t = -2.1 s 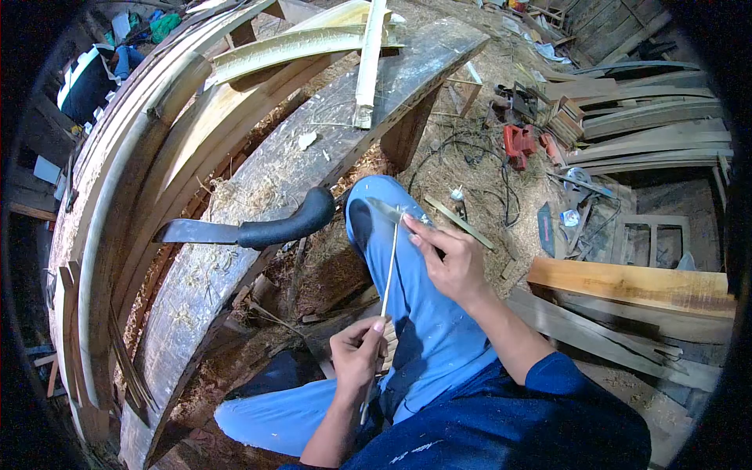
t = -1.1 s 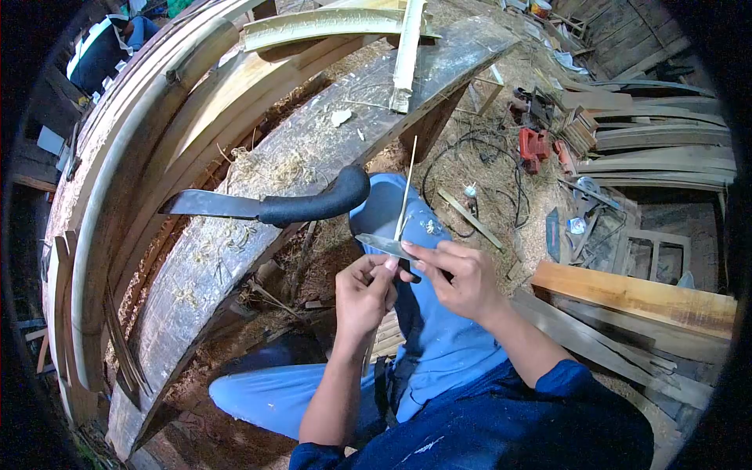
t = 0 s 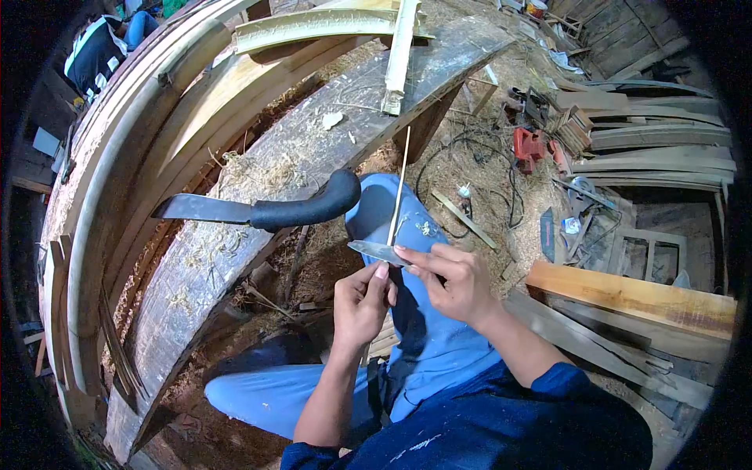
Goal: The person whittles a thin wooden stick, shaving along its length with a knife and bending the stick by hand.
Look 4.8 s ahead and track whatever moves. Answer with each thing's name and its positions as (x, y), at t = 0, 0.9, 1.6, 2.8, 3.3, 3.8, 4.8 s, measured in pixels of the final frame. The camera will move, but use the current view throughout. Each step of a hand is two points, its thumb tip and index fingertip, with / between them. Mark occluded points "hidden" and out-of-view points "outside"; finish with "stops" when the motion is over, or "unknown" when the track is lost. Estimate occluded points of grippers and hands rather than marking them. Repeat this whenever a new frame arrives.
thin wooden stick: (391, 240) (394, 261) (395, 249) (399, 289) (414, 257) (408, 277) (403, 290)
small knife with steel blade: (401, 257) (418, 231) (404, 266) (468, 212) (428, 271) (434, 244) (429, 251)
left hand: (386, 266)/(401, 268) (388, 291)/(400, 292) (390, 276)/(404, 278) (392, 322)/(399, 313) (406, 287)/(408, 275) (401, 307)/(403, 294) (395, 321)/(398, 309)
right hand: (416, 268)/(403, 246) (430, 248)/(420, 224) (420, 279)/(405, 258) (465, 230)/(467, 206) (437, 284)/(429, 262) (442, 259)/(438, 236) (440, 269)/(435, 247)

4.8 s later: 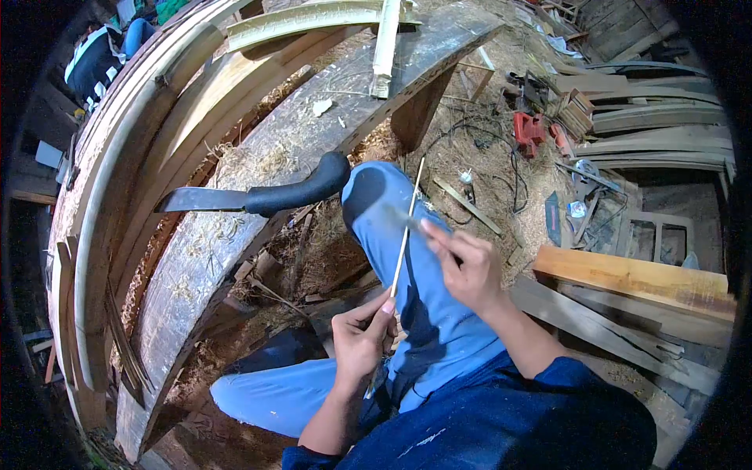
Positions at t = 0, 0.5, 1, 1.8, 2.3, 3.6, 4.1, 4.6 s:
small knife with steel blade: (423, 229) (430, 213) (458, 195) (431, 242) (438, 224) (457, 211) (433, 237) (428, 239)
left hand: (391, 302)/(395, 290) (389, 307)/(391, 294) (389, 305)/(399, 296) (389, 305)/(391, 285) (388, 304)/(392, 286) (383, 292)/(400, 286) (381, 282)/(401, 288) (390, 281)/(407, 281)
right hand: (435, 247)/(429, 224) (438, 229)/(432, 209) (465, 203)/(463, 180) (446, 251)/(438, 236) (446, 237)/(438, 221) (463, 217)/(459, 224) (425, 233)/(456, 254) (414, 247)/(450, 251)

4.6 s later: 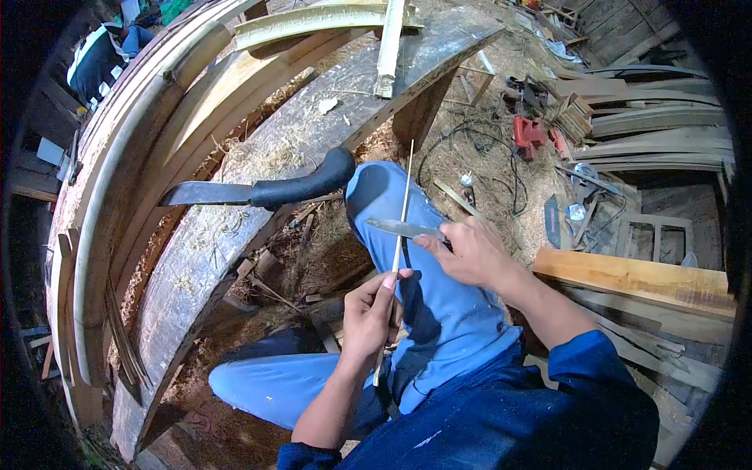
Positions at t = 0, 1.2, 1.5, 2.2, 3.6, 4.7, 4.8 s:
thin wooden stick: (397, 258) (401, 289) (404, 279) (400, 277) (391, 301) (389, 276) (388, 285)
small knife with steel blade: (430, 234) (440, 219) (441, 225) (438, 217) (453, 204) (433, 216) (437, 213)
left hand: (393, 275)/(409, 276) (390, 314)/(409, 316) (397, 301)/(413, 300) (391, 298)/(409, 307) (378, 329)/(393, 335) (381, 303)/(396, 309) (377, 315)/(392, 322)
right hand: (417, 241)/(452, 247) (424, 228)/(458, 239) (427, 228)/(457, 241) (425, 223)/(456, 238) (441, 209)/(466, 229) (419, 221)/(452, 235) (424, 220)/(455, 235)

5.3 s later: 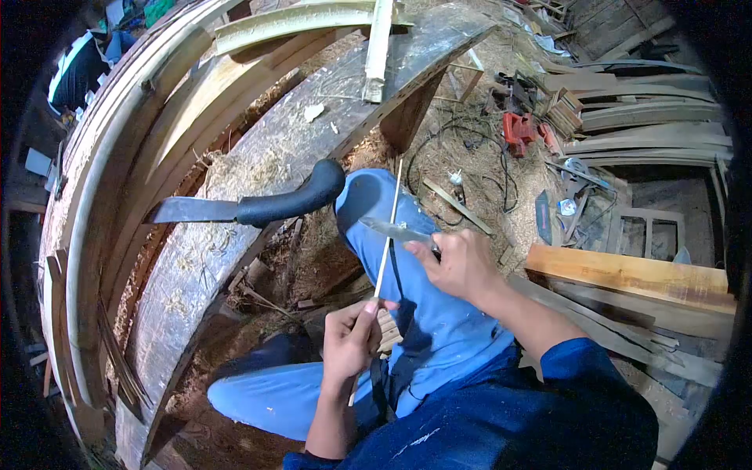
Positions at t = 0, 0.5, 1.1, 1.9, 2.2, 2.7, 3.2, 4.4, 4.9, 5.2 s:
thin wooden stick: (380, 278) (388, 287) (379, 269) (382, 317) (387, 301) (387, 266) (390, 274) (389, 310) (390, 285) (388, 283)
small knife with steel blade: (421, 240) (432, 230) (417, 263) (444, 219) (442, 237) (425, 270) (426, 262) (462, 214) (469, 220) (437, 242)
left hand: (373, 302)/(393, 306) (385, 314)/(397, 309) (378, 283)/(392, 283) (371, 341)/(385, 340) (383, 324)/(392, 319) (395, 282)/(398, 282) (395, 296)/(397, 295) (388, 342)/(389, 336) (387, 315)/(387, 308) (384, 316)/(381, 309)
right hand: (411, 246)/(443, 256) (423, 234)/(449, 254) (402, 271)/(438, 278) (431, 224)/(456, 247) (432, 243)/(456, 258) (412, 277)/(447, 288) (414, 268)/(447, 282) (461, 215)/(469, 251) (471, 228)/(450, 232) (446, 256)/(435, 234)

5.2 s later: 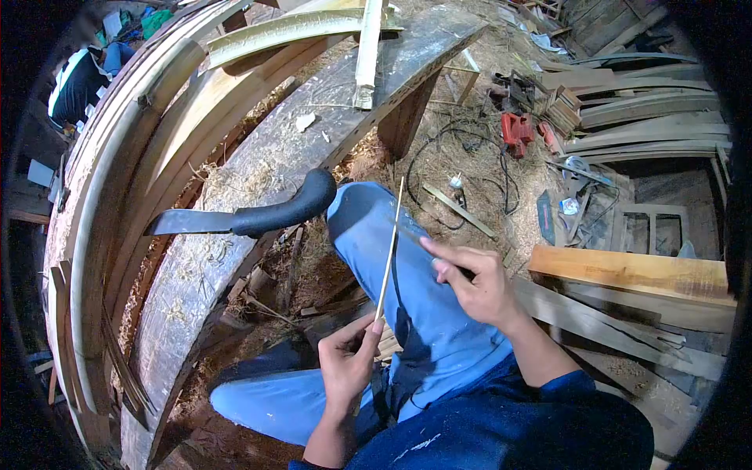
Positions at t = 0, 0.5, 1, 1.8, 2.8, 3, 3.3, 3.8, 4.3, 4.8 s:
thin wooden stick: (383, 290) (384, 290) (383, 292) (388, 312) (386, 319) (383, 303) (379, 309) (385, 317) (381, 315) (390, 312)
small knife with steel blade: (430, 248) (416, 281) (412, 283) (425, 255) (431, 248) (412, 287) (414, 270) (428, 253) (420, 263) (424, 273)
left hand: (380, 323)/(378, 316) (388, 327)/(379, 306) (382, 322)/(381, 303) (383, 339)/(386, 324) (380, 346)/(384, 332) (383, 328)/(383, 313) (379, 333)/(379, 316) (380, 343)/(382, 328) (376, 340)/(377, 326) (383, 336)/(391, 325)
right hand: (440, 262)/(428, 240) (431, 294)/(416, 275) (427, 298)/(412, 278) (438, 274)/(426, 248) (444, 269)/(435, 243) (427, 302)/(411, 281) (427, 289)/(414, 264) (438, 273)/(427, 247) (431, 281)/(421, 257) (438, 290)/(425, 267)

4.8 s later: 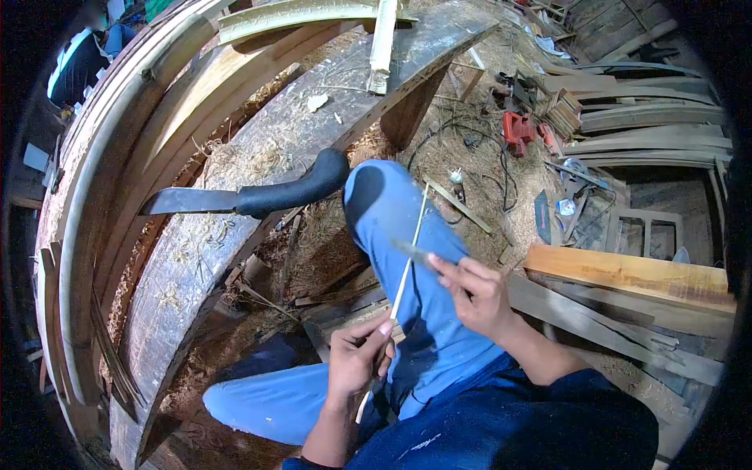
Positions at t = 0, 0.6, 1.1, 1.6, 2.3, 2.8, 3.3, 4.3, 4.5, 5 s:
thin wooden stick: (397, 301) (395, 309) (365, 322) (400, 295) (387, 325) (390, 300) (376, 335) (371, 252) (371, 251) (369, 260)
small knife with steel blade: (434, 261) (437, 245) (466, 230) (430, 280) (447, 246) (425, 279) (444, 247) (457, 175) (461, 176) (447, 180)
left hand: (390, 325)/(397, 314) (382, 332)/(392, 324) (348, 349)/(357, 341) (397, 312)/(399, 295) (377, 347)/(379, 327) (387, 318)/(390, 301) (363, 355)/(366, 337) (373, 265)/(370, 242) (369, 267)/(368, 244) (366, 274)/(369, 255)
right hand: (447, 279)/(436, 255) (451, 266)/(440, 239) (468, 251)/(466, 225) (439, 296)/(430, 273) (452, 266)/(448, 241) (436, 297)/(426, 272) (454, 266)/(447, 239) (453, 173)/(436, 167) (462, 173)/(445, 165) (446, 176)/(430, 172)

